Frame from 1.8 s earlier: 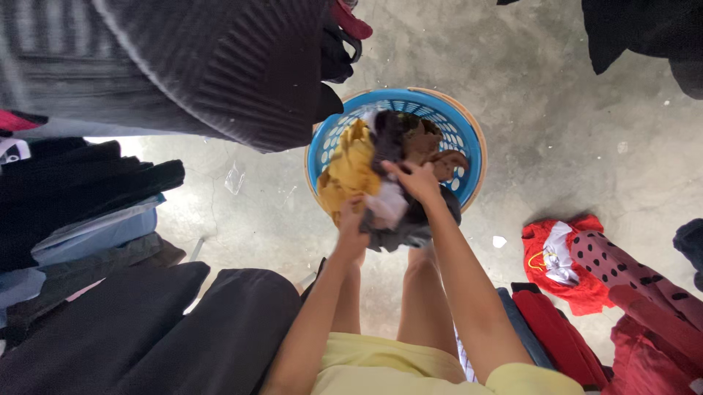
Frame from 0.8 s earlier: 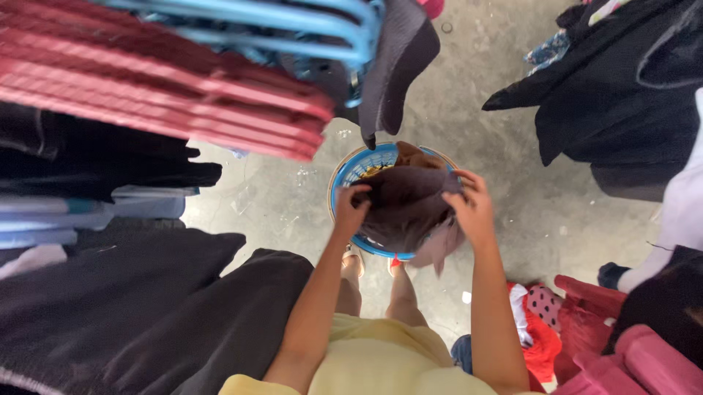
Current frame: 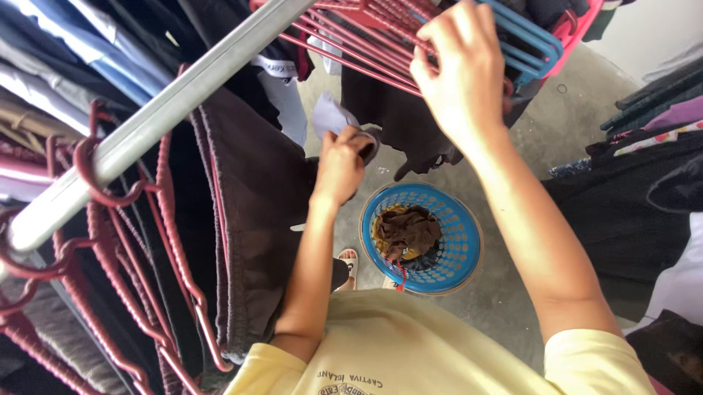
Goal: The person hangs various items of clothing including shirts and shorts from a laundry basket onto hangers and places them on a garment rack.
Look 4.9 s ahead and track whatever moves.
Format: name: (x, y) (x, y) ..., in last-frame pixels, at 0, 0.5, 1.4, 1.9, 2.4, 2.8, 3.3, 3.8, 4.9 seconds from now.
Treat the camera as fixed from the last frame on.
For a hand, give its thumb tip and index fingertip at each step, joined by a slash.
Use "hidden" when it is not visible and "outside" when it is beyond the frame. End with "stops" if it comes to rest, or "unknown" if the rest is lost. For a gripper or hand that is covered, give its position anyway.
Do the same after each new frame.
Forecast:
purple-grey shorts: (349, 154) (348, 188) (426, 230) (435, 241) (448, 222) (425, 201) (404, 207) (416, 195) (414, 211)
red plastic hanger: (423, 60) (407, 165) (453, 210) (476, 209) (493, 191) (461, 163) (452, 170) (471, 154) (473, 175)
left hand: (355, 161)/(371, 142) (333, 181)/(347, 158) (359, 174)/(370, 167) (363, 173)/(359, 169) (374, 184)/(377, 173) (341, 178)/(340, 165) (333, 179)/(328, 171) (348, 173)/(343, 166) (344, 162)/(341, 149)
right hand: (423, 49)/(428, 39) (436, 221)/(434, 213) (516, 285)/(514, 275) (520, 280)/(514, 262) (544, 234)/(561, 214) (564, 211)/(612, 176) (566, 219)/(618, 186) (573, 198)/(593, 185) (575, 249)/(547, 220)

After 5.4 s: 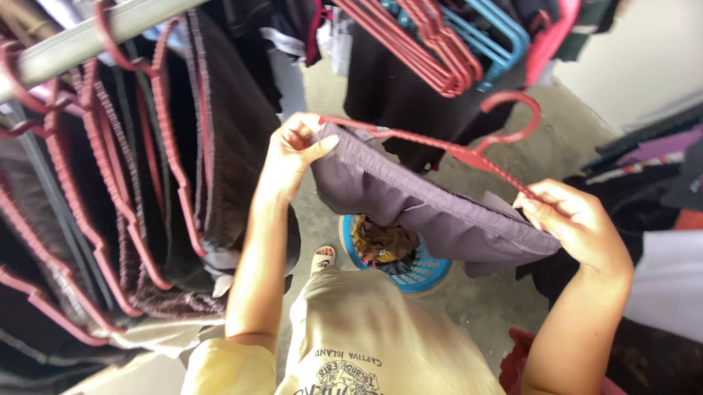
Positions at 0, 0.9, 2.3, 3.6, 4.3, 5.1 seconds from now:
purple-grey shorts: (423, 208) (256, 149) (245, 118) stops
red plastic hanger: (467, 156) (213, 62) hidden (215, 30) stops
brown shorts: (384, 238) (384, 238) (396, 228) (491, 224) (412, 230) (399, 164)
red plastic hanger: hidden hidden hidden hidden outside (431, 67)
left hand: (336, 145)/(324, 127) (213, 146)/(180, 88) (390, 217)/(381, 210) (417, 225)/(414, 217) (443, 176)/(441, 191) (384, 109)/(427, 135)
right hand: (523, 207)/(512, 199) (241, 120)/(240, 98) (423, 257)/(420, 257) (547, 238)/(553, 224) outside (428, 110)/(439, 84)

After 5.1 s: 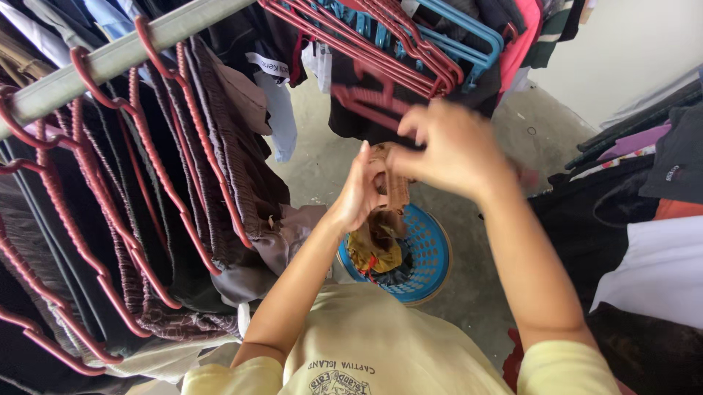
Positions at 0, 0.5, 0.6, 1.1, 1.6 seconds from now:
brown shorts: (384, 192) (471, 224) (486, 228) (460, 231) (425, 221)
red plastic hanger: (401, 110) (553, 143) (591, 156) (591, 181) (499, 264)
left hand: (364, 146)/(407, 164) (406, 236)/(402, 226) (400, 239)/(390, 244) (411, 175)/(399, 168) (394, 149)/(420, 122)
right hand: (402, 148)/(409, 123) (565, 180)/(558, 173) (600, 191)/(591, 185) (597, 254)/(602, 244) (491, 263)/(486, 251)

